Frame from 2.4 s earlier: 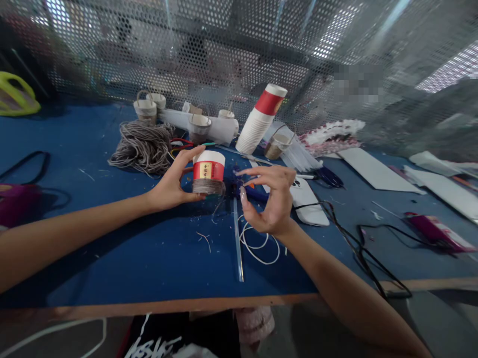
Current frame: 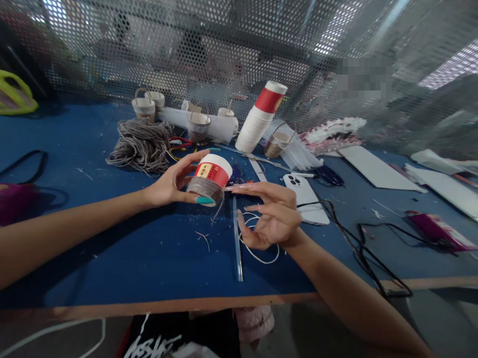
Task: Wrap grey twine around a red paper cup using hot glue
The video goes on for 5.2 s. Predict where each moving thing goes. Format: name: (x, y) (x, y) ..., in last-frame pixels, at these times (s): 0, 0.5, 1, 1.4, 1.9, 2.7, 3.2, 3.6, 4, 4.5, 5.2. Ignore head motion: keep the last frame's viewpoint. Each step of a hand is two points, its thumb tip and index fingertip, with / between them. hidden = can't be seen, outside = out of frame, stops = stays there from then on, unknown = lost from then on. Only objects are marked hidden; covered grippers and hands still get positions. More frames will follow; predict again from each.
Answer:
red paper cup wrapped with grey twine: (210, 179) (210, 179) (209, 179) (209, 176) (206, 173) (205, 170) (204, 169) (203, 167) (204, 168) (203, 168) (202, 164)
left hand: (203, 203)/(212, 151) (203, 203)/(212, 151) (201, 202)/(210, 151) (199, 200)/(208, 150) (196, 195)/(205, 147) (193, 187)/(202, 145) (193, 185)/(202, 146) (192, 183)/(202, 145) (192, 185)/(202, 146) (191, 184)/(202, 146) (189, 179)/(201, 146)

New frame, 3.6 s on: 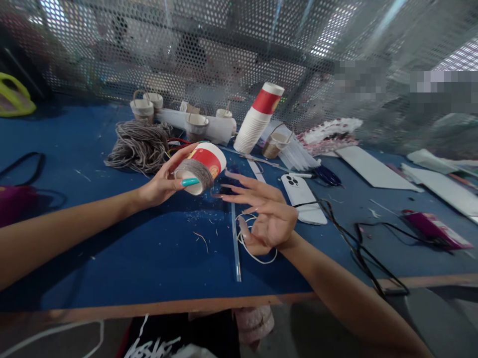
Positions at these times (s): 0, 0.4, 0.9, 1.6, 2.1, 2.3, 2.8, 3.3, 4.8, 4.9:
red paper cup wrapped with grey twine: (201, 168) (202, 169) (200, 169) (200, 165) (204, 170) (206, 173) (204, 174) (202, 179) (209, 183) (208, 185)
left hand: (190, 184)/(200, 146) (190, 186)/(200, 147) (189, 185)/(200, 147) (187, 180)/(199, 147) (198, 198)/(197, 144) (197, 202)/(198, 146) (200, 200)/(200, 150) (198, 199)/(207, 155) (204, 204)/(206, 157) (205, 203)/(208, 156)
right hand: (238, 218)/(249, 207) (233, 220)/(239, 206) (235, 221)/(235, 217) (230, 217)/(234, 210) (232, 208)/(248, 194) (228, 213)/(236, 205) (237, 215)/(240, 217) (230, 218)/(230, 213) (216, 208)/(226, 167) (215, 209)/(222, 169)

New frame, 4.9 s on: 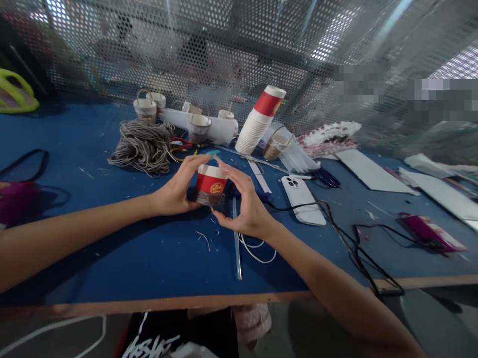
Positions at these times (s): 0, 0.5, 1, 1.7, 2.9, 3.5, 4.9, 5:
red paper cup wrapped with grey twine: (211, 185) (211, 181) (199, 163) (198, 162) (197, 162) (203, 167) stops
blue hot glue gun: (235, 188) (235, 188) (235, 188) (235, 188) (261, 174) (253, 181) (258, 179) (259, 179)
left hand: (207, 202)/(211, 157) (207, 201)/(209, 151) (206, 187)/(190, 146) (206, 186)/(187, 143) (198, 182)/(189, 143) (204, 185)/(198, 148) stops
right hand: (217, 209)/(226, 170) (218, 207)/(233, 165) (225, 212)/(227, 191) (235, 209)/(231, 200) (243, 184)/(252, 198) (233, 192)/(246, 205) (239, 191)/(250, 201) (241, 192)/(251, 201)

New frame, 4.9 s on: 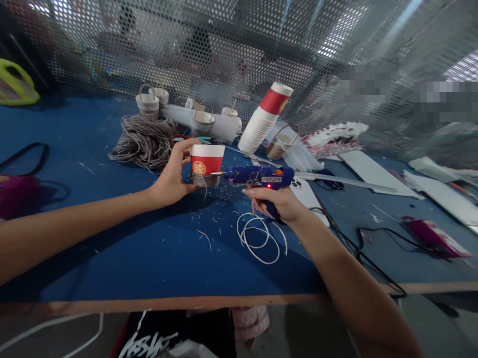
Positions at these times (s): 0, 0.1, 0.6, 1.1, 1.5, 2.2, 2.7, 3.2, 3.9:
red paper cup wrapped with grey twine: (206, 164) (207, 164) (207, 164) (206, 162) (205, 162) (202, 160) (196, 157) (204, 181) (201, 186)
blue hot glue gun: (263, 178) (264, 178) (265, 178) (268, 177) (269, 176) (269, 175) (249, 178) (264, 199) (264, 199)
left hand: (208, 186)/(199, 144) (208, 186)/(200, 143) (209, 187)/(199, 144) (209, 186)/(197, 143) (209, 187)/(195, 143) (208, 186)/(192, 141) (199, 178)/(190, 137) (194, 194)/(213, 155) (183, 191)/(215, 164)
right hand: (243, 190)/(254, 200) (244, 191)/(255, 201) (247, 193)/(254, 201) (248, 191)/(260, 202) (249, 190)/(262, 203) (250, 188)/(263, 202) (247, 192)/(252, 177) (225, 208)/(238, 179) (217, 221)/(224, 201)

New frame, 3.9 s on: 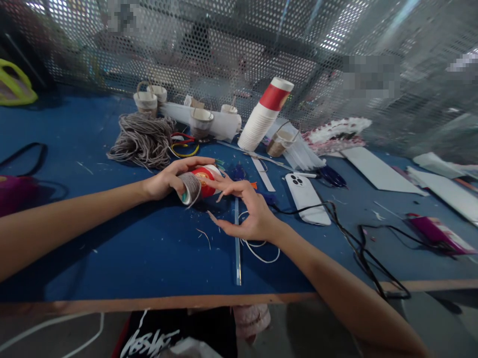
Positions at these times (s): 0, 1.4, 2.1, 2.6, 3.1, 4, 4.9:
red paper cup wrapped with grey twine: (200, 184) (198, 180) (196, 174) (197, 173) (197, 171) stops
left hand: (182, 190)/(214, 162) (176, 183)/(209, 159) (176, 179)/(206, 155) (176, 178)/(205, 154) (175, 176)/(204, 152) (176, 176)/(202, 149) (176, 175)/(200, 147)
right hand: (216, 220)/(223, 200) (220, 217)/(217, 206) (223, 215)/(211, 212) (220, 216)/(209, 212) (221, 212)/(216, 213) stops

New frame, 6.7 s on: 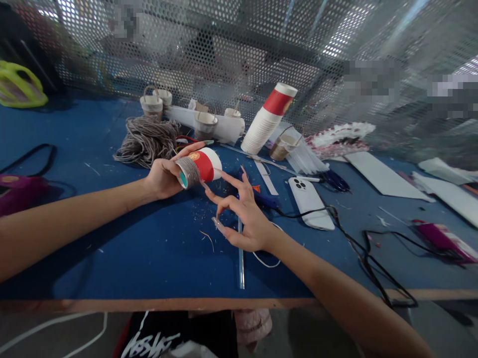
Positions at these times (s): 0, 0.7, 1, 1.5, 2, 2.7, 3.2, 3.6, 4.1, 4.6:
red paper cup wrapped with grey twine: (199, 167) (217, 173) (218, 176) (219, 177) (221, 180) stops
left hand: (181, 173)/(203, 144) (210, 200)/(217, 160) (210, 201)/(214, 150) (209, 199)/(215, 153) (208, 202)/(215, 158) stops
right hand: (220, 224)/(219, 219) (220, 206)/(247, 166) (224, 203)/(244, 165) (228, 199)/(232, 196) (228, 201)/(241, 211) (225, 203)/(237, 207) (226, 203)/(233, 204) (225, 204)/(241, 205) (225, 205)/(241, 210) (224, 203)/(242, 210)

